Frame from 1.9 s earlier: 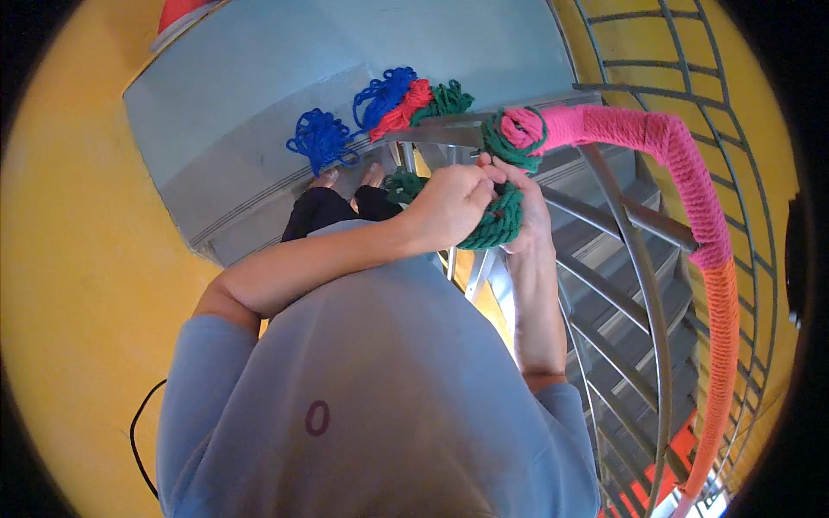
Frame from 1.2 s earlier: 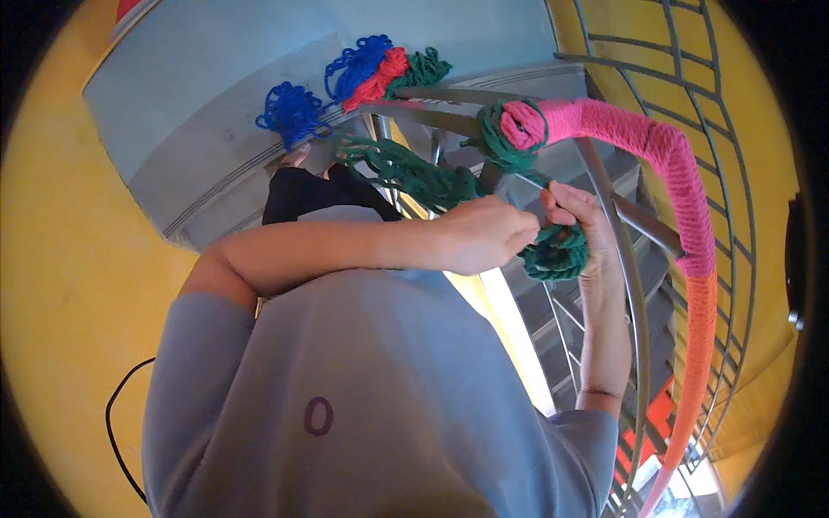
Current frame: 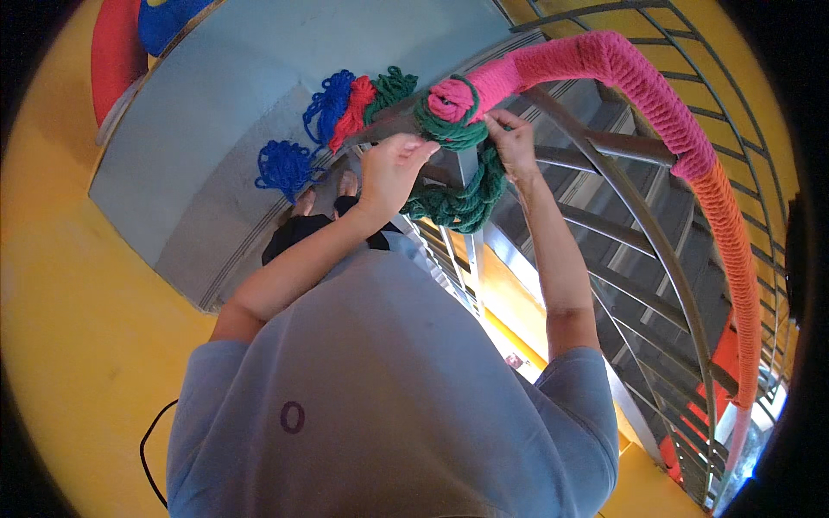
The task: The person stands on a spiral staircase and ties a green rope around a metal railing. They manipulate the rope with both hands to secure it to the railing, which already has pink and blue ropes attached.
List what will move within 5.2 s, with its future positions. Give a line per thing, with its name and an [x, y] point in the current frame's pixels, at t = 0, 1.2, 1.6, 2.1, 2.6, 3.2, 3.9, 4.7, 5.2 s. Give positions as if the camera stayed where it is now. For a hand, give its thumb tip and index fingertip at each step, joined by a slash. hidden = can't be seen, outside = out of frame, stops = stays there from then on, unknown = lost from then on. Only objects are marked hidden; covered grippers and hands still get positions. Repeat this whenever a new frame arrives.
green rope bundle: [473, 202] [455, 206] [457, 204] [456, 204] [464, 196] [463, 195] [472, 202] [389, 165] [387, 169]
left hand: [430, 149]/[424, 146] [424, 162]/[422, 167] [409, 143]/[402, 140] [409, 136]/[401, 130] [411, 132]/[401, 128] [405, 130]/[399, 129] [402, 120]/[403, 121] [402, 128]/[398, 124] [399, 128]/[393, 122]
right hand: [480, 116]/[477, 119] [430, 124]/[429, 129] [453, 108]/[454, 112] [474, 101]/[477, 107] [512, 97]/[506, 100] [511, 99]/[503, 100] [539, 175]/[514, 175] [429, 138]/[424, 133] [430, 141]/[426, 134]

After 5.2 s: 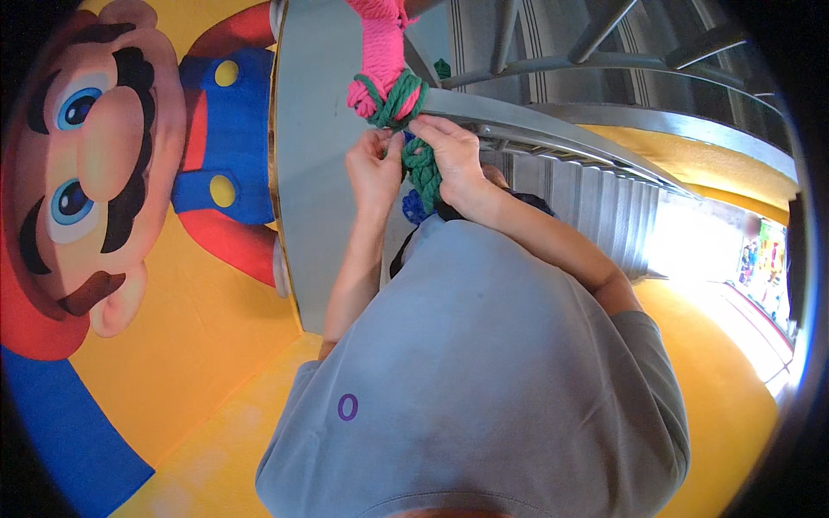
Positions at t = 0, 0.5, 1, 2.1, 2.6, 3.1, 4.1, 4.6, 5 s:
green rope bundle: [421, 168] [420, 168] [463, 203] [496, 116] [495, 133] [499, 142] [493, 139] [515, 145] [521, 143]
left hand: [399, 136]/[393, 135] [400, 128]/[395, 138] [389, 131]/[396, 143] [411, 119]/[411, 139] [425, 121]/[412, 143] [411, 117]/[415, 131] [413, 115]/[423, 137] [439, 118]/[440, 110] [428, 114]/[443, 106]
right hand: [414, 124]/[413, 120] [411, 120]/[412, 119] [425, 173]/[430, 182] [462, 36]/[472, 42] [420, 66]/[434, 58] [420, 61]/[435, 60] [418, 69]/[430, 70] [424, 94]/[425, 96] [424, 88]/[420, 91]

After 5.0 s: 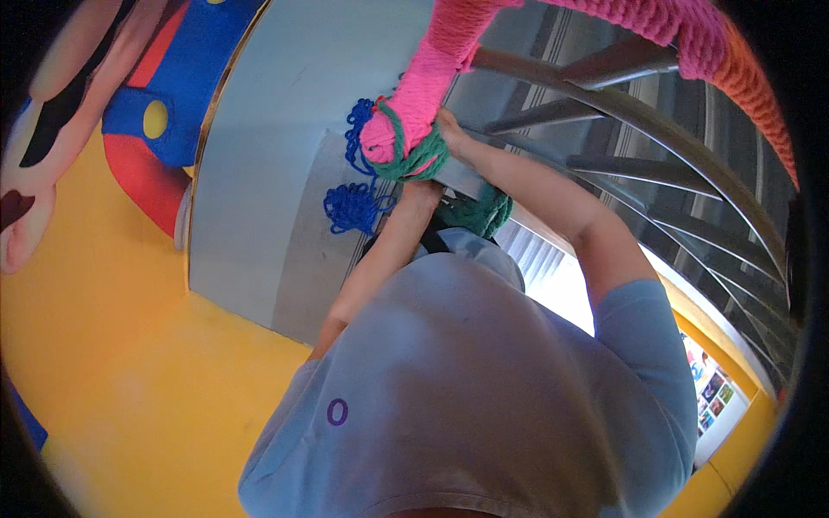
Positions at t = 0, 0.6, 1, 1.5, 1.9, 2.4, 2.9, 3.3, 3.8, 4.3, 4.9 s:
green rope bundle: [482, 210] [480, 211] [471, 211] [463, 205] [440, 187] [389, 287] [414, 278] [396, 253] [390, 220] [362, 253] [380, 283]
left hand: [410, 144]/[427, 140] [422, 151]/[433, 147] [422, 194]/[424, 191] [410, 211]/[413, 212] [388, 241]/[381, 231] [354, 315]/[365, 301] [389, 300]/[395, 294] [405, 264]/[392, 257] [385, 234]/[370, 224] [352, 264]/[345, 262] [372, 297]/[369, 304]
right hand: [418, 113]/[412, 113] [419, 107]/[407, 111] [519, 145]/[512, 179] [467, 224]/[469, 213] [556, 199]/[564, 164] [425, 187]/[408, 177] [436, 157]/[437, 147] [438, 161]/[431, 151] [424, 159]/[413, 161] [444, 169]/[431, 176] [414, 167]/[407, 168]

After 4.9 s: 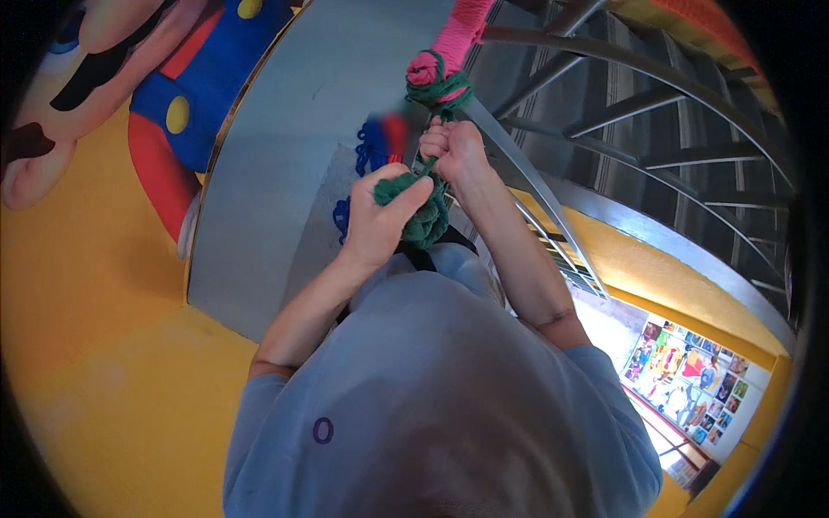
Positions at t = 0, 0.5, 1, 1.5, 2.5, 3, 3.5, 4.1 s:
green rope bundle: [417, 210] [385, 194] [389, 189] [424, 222] [586, 157] [508, 108] [495, 95] [455, 126]
left hand: [422, 185]/[417, 198] [404, 185]/[391, 192] [371, 178]/[363, 186] [455, 205]/[438, 201] [549, 63]/[535, 64] [563, 56]/[561, 58] [442, 139]/[441, 136] [452, 133]/[449, 131]
right hand: [440, 122]/[435, 120] [441, 121]/[429, 138] [449, 122]/[442, 127] [434, 113]/[438, 111] [578, 215]/[577, 211] [515, 77]/[507, 75] [481, 61]/[483, 64] [444, 122]/[435, 113]

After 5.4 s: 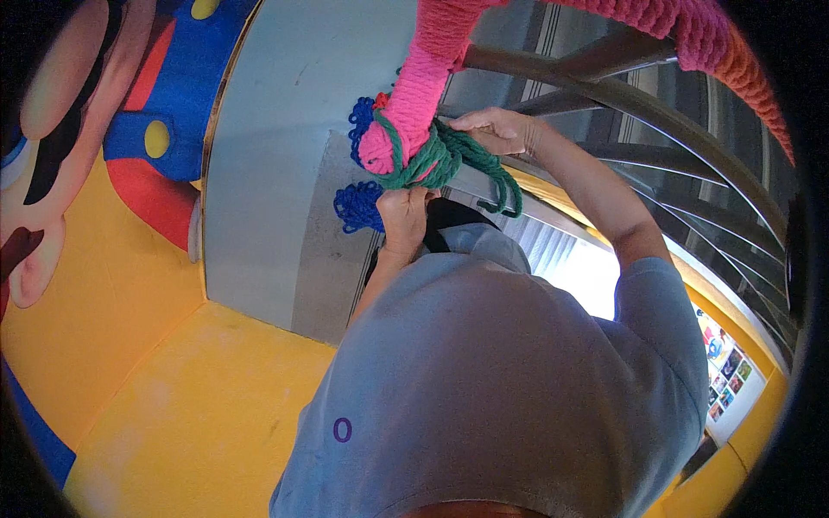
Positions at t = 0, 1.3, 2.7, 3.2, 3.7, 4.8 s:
green rope bundle: [447, 153] [429, 160] [441, 193] [445, 191] [462, 234] [479, 126]
left hand: [421, 179]/[429, 185] [421, 182]/[413, 138] [424, 164]/[409, 154] [425, 168]/[413, 162] [423, 166]/[411, 166] [432, 177]/[430, 170]
right hand: [459, 137]/[435, 139] [413, 122]/[411, 129] [430, 105]/[423, 113] [438, 199]/[450, 188] [462, 265]/[474, 233] [482, 148]/[483, 117]

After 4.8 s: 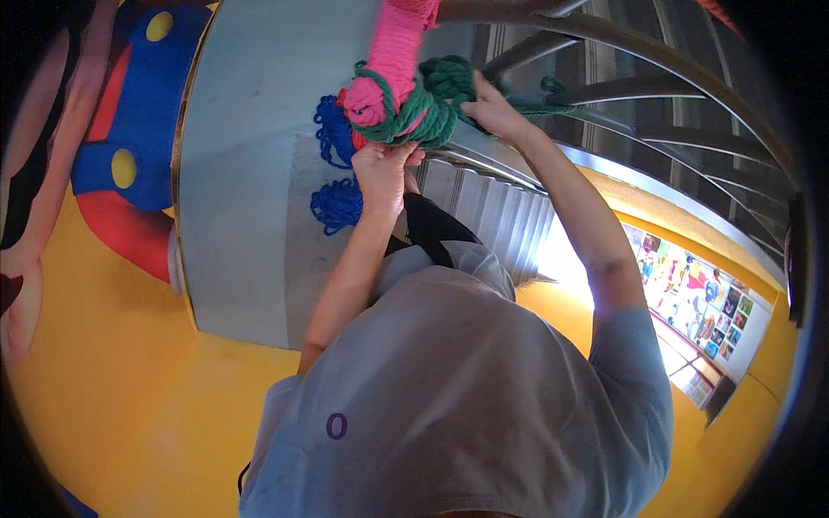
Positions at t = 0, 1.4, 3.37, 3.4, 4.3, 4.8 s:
green rope bundle: [449, 85] [419, 166] [433, 154] [433, 154] [574, 299] [485, 122]
left hand: [413, 142]/[409, 136] [405, 138]/[399, 129] [412, 134]/[419, 136] [411, 133]/[419, 137] [432, 148]/[449, 158] [430, 165]/[445, 173]
right hand: [456, 107]/[451, 80] [444, 146]/[418, 141] [452, 151]/[423, 151] [450, 148]/[422, 145] [601, 303]/[594, 272] [491, 117]/[508, 78]

